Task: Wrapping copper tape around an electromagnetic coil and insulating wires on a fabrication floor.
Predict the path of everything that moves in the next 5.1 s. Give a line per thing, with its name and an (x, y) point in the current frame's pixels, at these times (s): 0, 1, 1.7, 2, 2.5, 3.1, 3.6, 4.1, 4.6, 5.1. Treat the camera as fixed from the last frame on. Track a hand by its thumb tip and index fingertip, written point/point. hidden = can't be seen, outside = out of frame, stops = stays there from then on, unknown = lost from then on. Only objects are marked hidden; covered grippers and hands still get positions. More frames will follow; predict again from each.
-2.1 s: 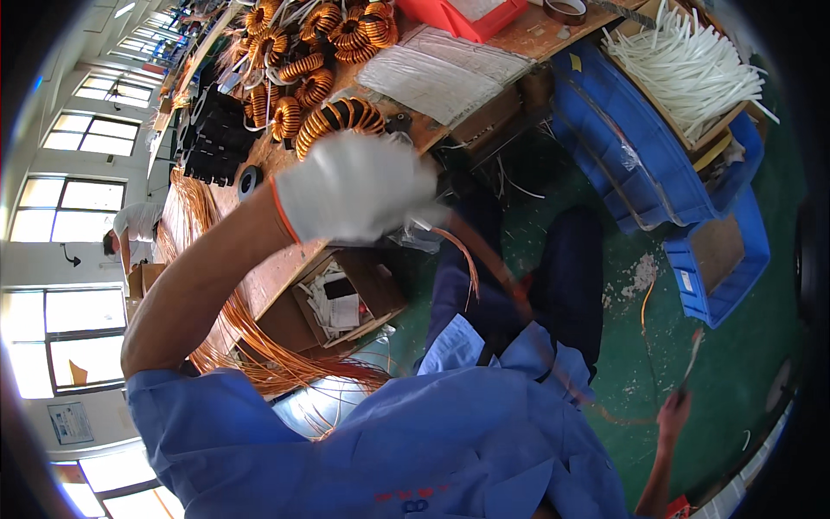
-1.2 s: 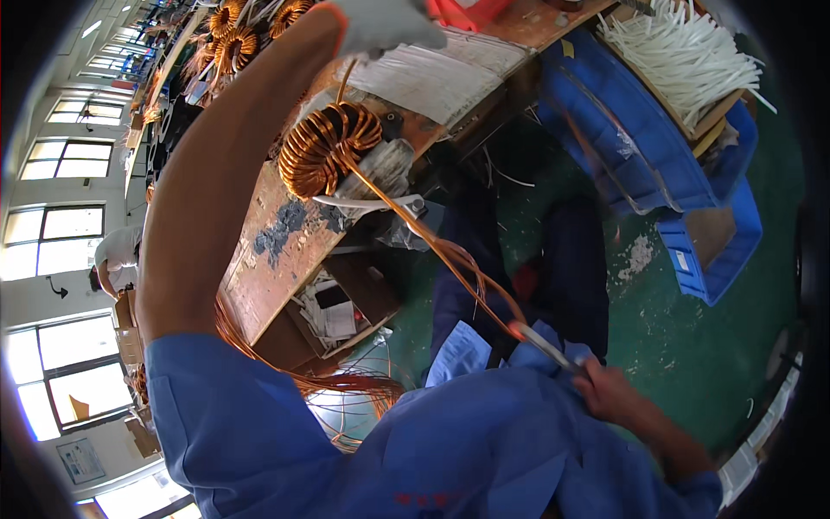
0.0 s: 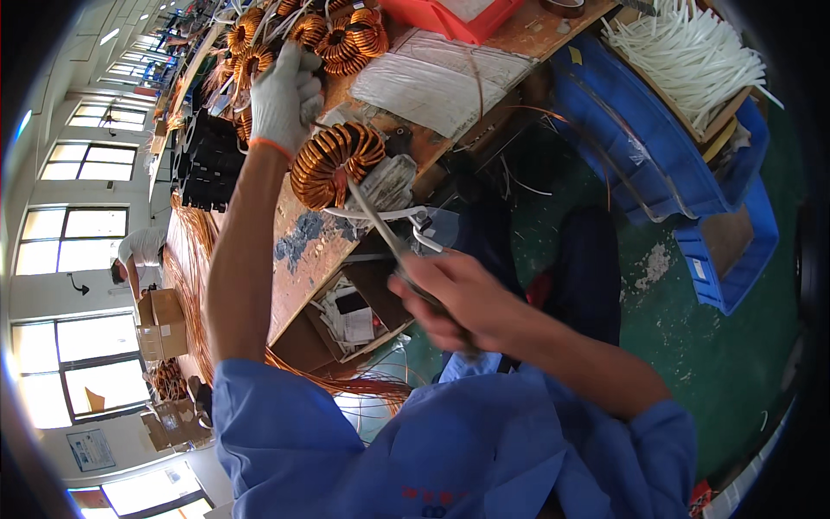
winding hook tool with orange roller: (399, 250) (636, 440) (685, 240) (365, 222) (583, 381) (680, 406) (383, 232) (571, 389) (628, 420) (555, 273)
long copper winding wire: (477, 84) (597, 404) (612, 98) (468, 110) (523, 313) (524, 347) (492, 90) (499, 318) (582, 417) (479, 57)
left hand: (295, 47)/(320, 61) (305, 39)/(270, 40) (346, 15)/(346, 40) (312, 69)/(320, 89) (432, 40)/(414, 33) (425, 260)/(422, 232) (313, 57)/(323, 84) (426, 38)/(410, 33) (308, 46)/(241, 30) (408, 37)/(399, 69)
right hand: (403, 265)/(400, 299) (636, 453)/(644, 449) (677, 287)/(668, 287) (366, 201)/(351, 246) (593, 410)/(603, 400) (678, 419)/(677, 425) (383, 226)/(378, 276) (589, 416)/(597, 401) (633, 436)/(640, 430) (583, 313)/(573, 319)

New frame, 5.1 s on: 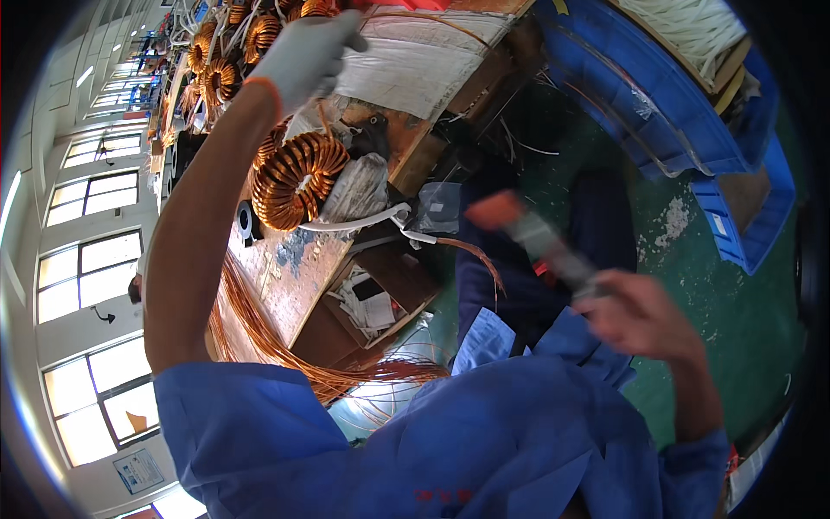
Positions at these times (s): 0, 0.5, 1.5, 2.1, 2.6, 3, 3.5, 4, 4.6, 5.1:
winding hook tool with orange roller: (560, 259) (468, 313) (758, 270) (423, 208) (530, 82) (449, 169) (460, 245) (523, 194) (397, 265) (294, 242)
copper-wound toroidal coil: (300, 180) (300, 180) hidden (340, 187) (311, 185) (310, 181) (246, 151) (313, 167) (311, 165) (315, 153)
long copper winding wire: (447, 23) (389, 245) (531, 172) (525, 124) (517, 107) (498, 94) (422, 35) (214, 207) (190, 219) (240, 121)
metal vise handle: (406, 227) (406, 227) (406, 227) (403, 230) (405, 220) (417, 209) (369, 240) (369, 240) hidden hidden
left hand: (362, 17)/(361, 53) (340, 78)/(337, 94) (385, 143)/(350, 138) (386, 128)/(349, 128) (380, 125)/(348, 131) (367, 136)/(352, 136) (220, 124)/(232, 82) (296, 185)/(299, 167) (295, 195)/(303, 169) (300, 195)/(316, 176)
right hand: (591, 306)/(582, 310) (499, 340)/(493, 378) (726, 300)/(723, 302) (399, 233)/(408, 250) (508, 57)/(483, 67) (445, 190)/(455, 194) (419, 263)/(409, 248) (420, 212)/(416, 200) (404, 236)/(384, 216) (340, 188)/(327, 176)

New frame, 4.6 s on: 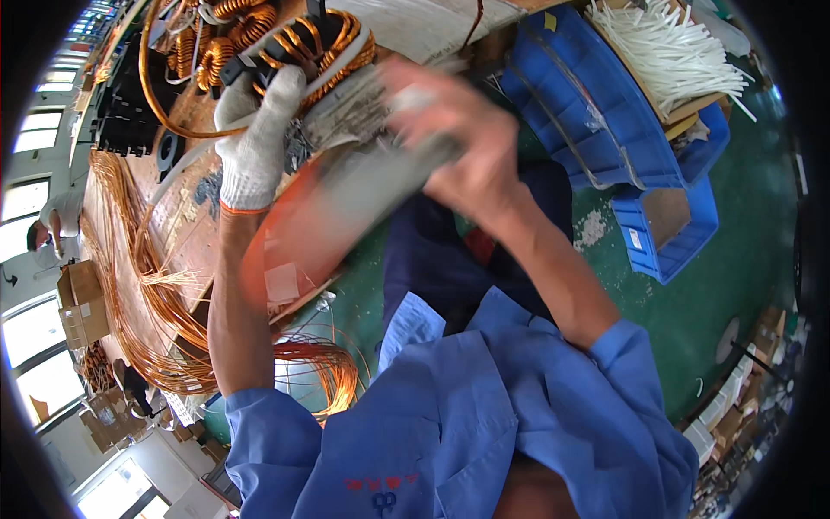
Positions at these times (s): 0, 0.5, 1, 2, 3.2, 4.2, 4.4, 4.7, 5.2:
winding hook tool with orange roller: (376, 188) (264, 131) (513, 101) (472, 78) (430, 112) (573, 338) (589, 381) (605, 415) (449, 213)
copper-wound toroidal coil: (315, 54) (306, 56) (305, 75) (320, 59) stops
long copper winding wire: (147, 71) outside (403, 89) (308, 102) outside (495, 294) (524, 392) (551, 411) hidden
metal vise handle: hidden hidden (416, 151) (419, 152) (385, 165) stops
left hand: (293, 72)/(299, 59) (280, 88)/(291, 84) (275, 115)/(252, 111) (228, 134)/(237, 148) outside outside (183, 8)/(174, 37) (413, 225)/(422, 172) outside
right hand: (390, 157)/(380, 128) (343, 82)/(343, 62) (471, 86)/(467, 85) (424, 116)/(421, 118) (445, 190)/(436, 138) (590, 404)/(596, 356) (600, 434)/(608, 398) (618, 459)/(621, 430) (486, 313)/(476, 272)

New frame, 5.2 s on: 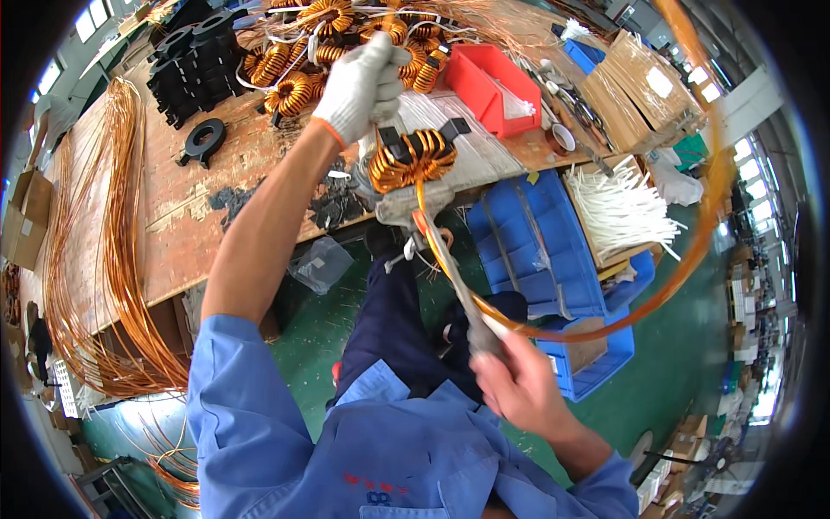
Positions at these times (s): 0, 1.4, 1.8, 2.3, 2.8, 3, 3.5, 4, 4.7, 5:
winding hook tool with orange roller: (464, 296) (518, 370) (508, 359) (594, 405) (430, 212) (451, 226) (483, 354) (563, 371) (446, 246) (489, 348)
long copper winding wire: (694, 253) (477, 294) (481, 308) (515, 380) (558, 126) (547, 127) (463, 266) (537, 328) (486, 193) (471, 249)
left hand: (385, 37)/(406, 66) (519, 78)/(512, 64) unknown
right hand: (479, 365)/(472, 340) (533, 434)/(534, 392) (528, 420)/(523, 382) (605, 438)/(596, 420) (435, 238)/(429, 206) (475, 276)/(463, 239) (509, 405)/(494, 364) (567, 407)/(564, 380) (474, 293)/(458, 259) (517, 388)/(500, 354)

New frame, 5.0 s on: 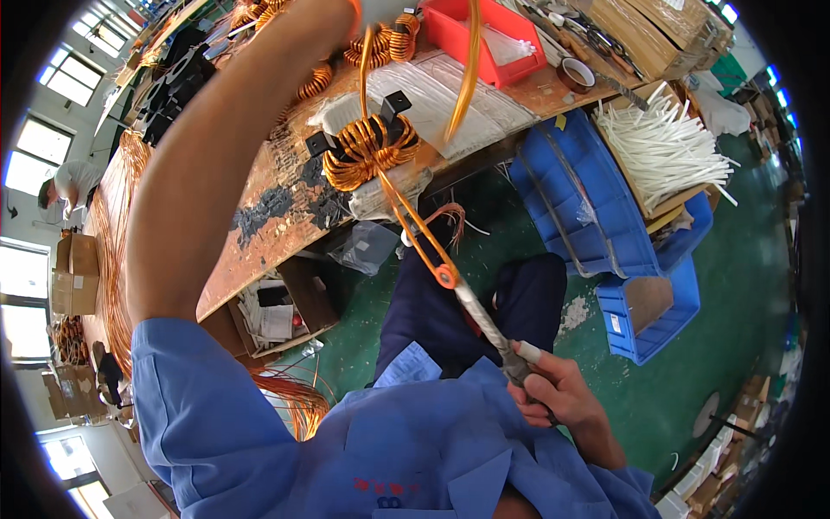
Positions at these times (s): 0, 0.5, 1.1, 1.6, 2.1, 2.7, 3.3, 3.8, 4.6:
winding hook tool with orange roller: (495, 337) (545, 307) (610, 284) (642, 356) (732, 299) (706, 313) (507, 246) (602, 305) (748, 220)
long copper winding wire: (428, 247) (454, 286) (515, 297) (552, 316) (631, 180) (525, 259) (435, 256) (464, 281) (606, 130)
left hand: outside (365, 154)/(339, 139) (351, 153)/(336, 111) (478, 282)/(473, 274) (503, 84)/(441, 112) (465, 268)/(455, 273) (348, 171)/(318, 130) (351, 168)/(332, 108) (441, 88)/(404, 102)
right hand: (529, 382)/(510, 342) (553, 344)/(544, 324) (557, 336)/(555, 340) (609, 378)/(611, 377) (674, 298)/(665, 288) (645, 272)/(650, 252) (476, 279)/(472, 288) (506, 330)/(502, 343) (706, 157)/(665, 114)

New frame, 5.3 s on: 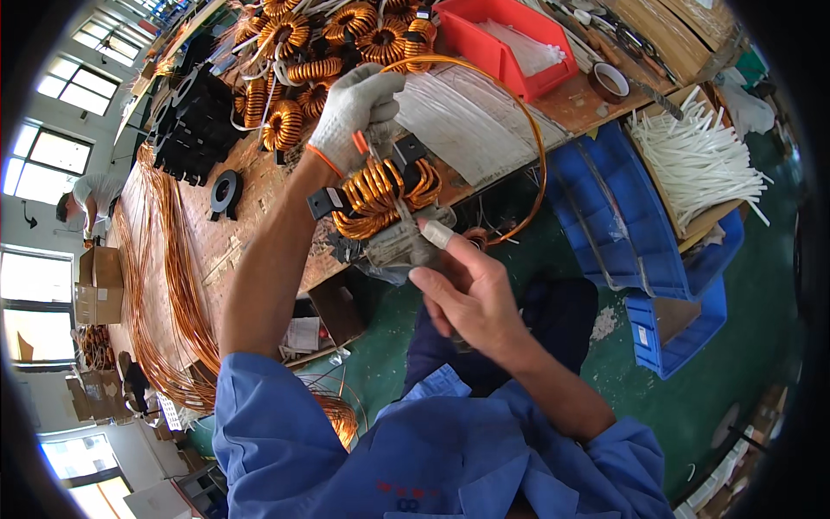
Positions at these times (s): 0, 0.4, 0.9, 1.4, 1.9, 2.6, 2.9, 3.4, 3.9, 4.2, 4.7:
winding hook tool with orange roller: (407, 227) (512, 376) (571, 453) (399, 264) (494, 330) (614, 357) (624, 389) (633, 444) (717, 342) (443, 309) (430, 283)
long copper winding wire: (525, 110) (450, 314) (536, 462) (508, 48) (443, 282) (523, 352) (554, 390) (540, 389) (402, 130) (368, 14) (390, 50)
left hand: (400, 78)/(388, 82) (421, 71)/(379, 70) (497, 297)/(469, 240) (350, 53)/(367, 82) (407, 62)/(399, 93) (465, 302)/(516, 255) (515, 372)/(531, 366) (451, 322)/(475, 307) (482, 19)/(470, 55) (362, 32)/(376, 54) (371, 78)/(381, 94)
right hand: (419, 278)/(416, 237) (537, 425)/(524, 378) (589, 470)/(574, 447) (403, 298)/(399, 256) (487, 375)/(490, 344) (552, 390)/(548, 390) (585, 421)/(584, 416) (596, 452)/(605, 445) (690, 321)/(689, 301) (465, 356)/(445, 352) (450, 333)/(443, 286)

